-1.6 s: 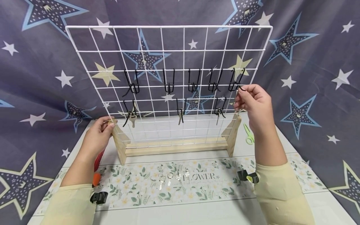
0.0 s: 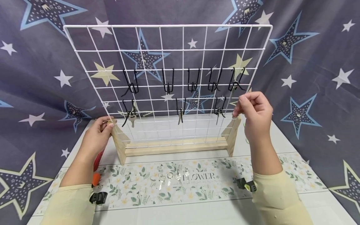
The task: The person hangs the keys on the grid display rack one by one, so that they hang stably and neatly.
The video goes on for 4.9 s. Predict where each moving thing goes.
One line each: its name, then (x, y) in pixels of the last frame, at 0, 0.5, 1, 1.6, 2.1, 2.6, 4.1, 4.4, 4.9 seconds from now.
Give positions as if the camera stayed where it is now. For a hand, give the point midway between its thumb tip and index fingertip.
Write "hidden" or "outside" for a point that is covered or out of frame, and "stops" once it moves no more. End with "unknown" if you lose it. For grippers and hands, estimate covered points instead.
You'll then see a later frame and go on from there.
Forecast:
silver key on a ring: (187, 175) (187, 175) (187, 175) (187, 175) (188, 177) (187, 174) (186, 144) (191, 137) (208, 123)
right hand: (237, 99) (205, 127) (183, 154) (182, 169) (182, 168) (184, 165) (185, 139) (191, 132) (207, 117)

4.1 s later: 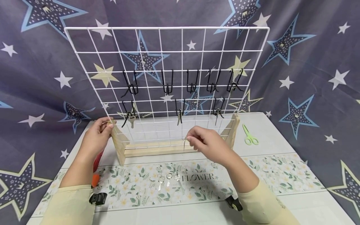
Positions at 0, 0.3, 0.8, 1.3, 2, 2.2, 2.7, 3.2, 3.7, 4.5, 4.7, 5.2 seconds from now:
silver key on a ring: (184, 144) (190, 136) (206, 123) (214, 113) (216, 106) (215, 105) (215, 100) (214, 97) (213, 95) stops
right hand: (184, 139) (190, 132) (206, 117) (215, 107) (217, 99) (217, 98) (215, 96) (213, 92) (212, 89) (212, 89) (212, 91) (215, 98)

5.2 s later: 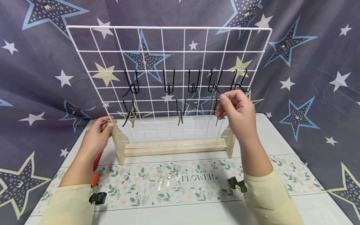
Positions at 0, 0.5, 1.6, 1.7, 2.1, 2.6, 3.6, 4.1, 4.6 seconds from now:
silver key on a ring: (177, 176) (177, 176) (177, 176) (177, 176) (177, 176) (176, 176) (180, 167) (178, 160) (182, 147)
right hand: (217, 98) (200, 122) (174, 166) (173, 167) (174, 171) (175, 173) (181, 159) (178, 152) (181, 142)

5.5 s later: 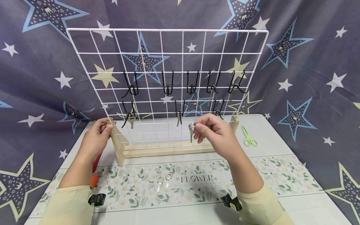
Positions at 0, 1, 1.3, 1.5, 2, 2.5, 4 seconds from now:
silver key on a ring: (191, 132) (197, 109) (195, 105) (194, 103) (193, 102) (192, 99) (191, 95)
right hand: (192, 126) (197, 104) (196, 100) (195, 98) (193, 98) (191, 96) (191, 94)

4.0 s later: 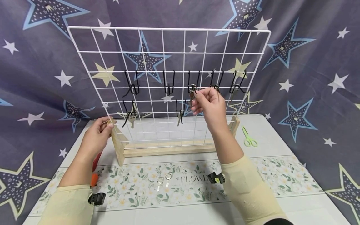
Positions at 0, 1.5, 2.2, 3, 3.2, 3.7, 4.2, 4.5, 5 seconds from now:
silver key on a ring: (168, 180) (168, 180) (168, 180) (168, 180) (168, 180) (168, 179) (171, 178) (169, 175) (162, 165)
right hand: (192, 94) (169, 160) (166, 169) (166, 173) (166, 172) (166, 173) (168, 169) (165, 167) (160, 160)

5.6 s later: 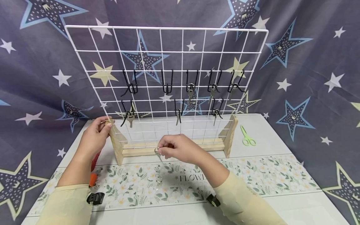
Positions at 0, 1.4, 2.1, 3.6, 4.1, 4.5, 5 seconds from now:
silver key on a ring: (159, 154) (165, 131) (168, 115) (167, 100) (167, 97) (166, 95) (167, 93)
right hand: (156, 151) (164, 123) (170, 107) (166, 97) (166, 95) (166, 93) (166, 89)

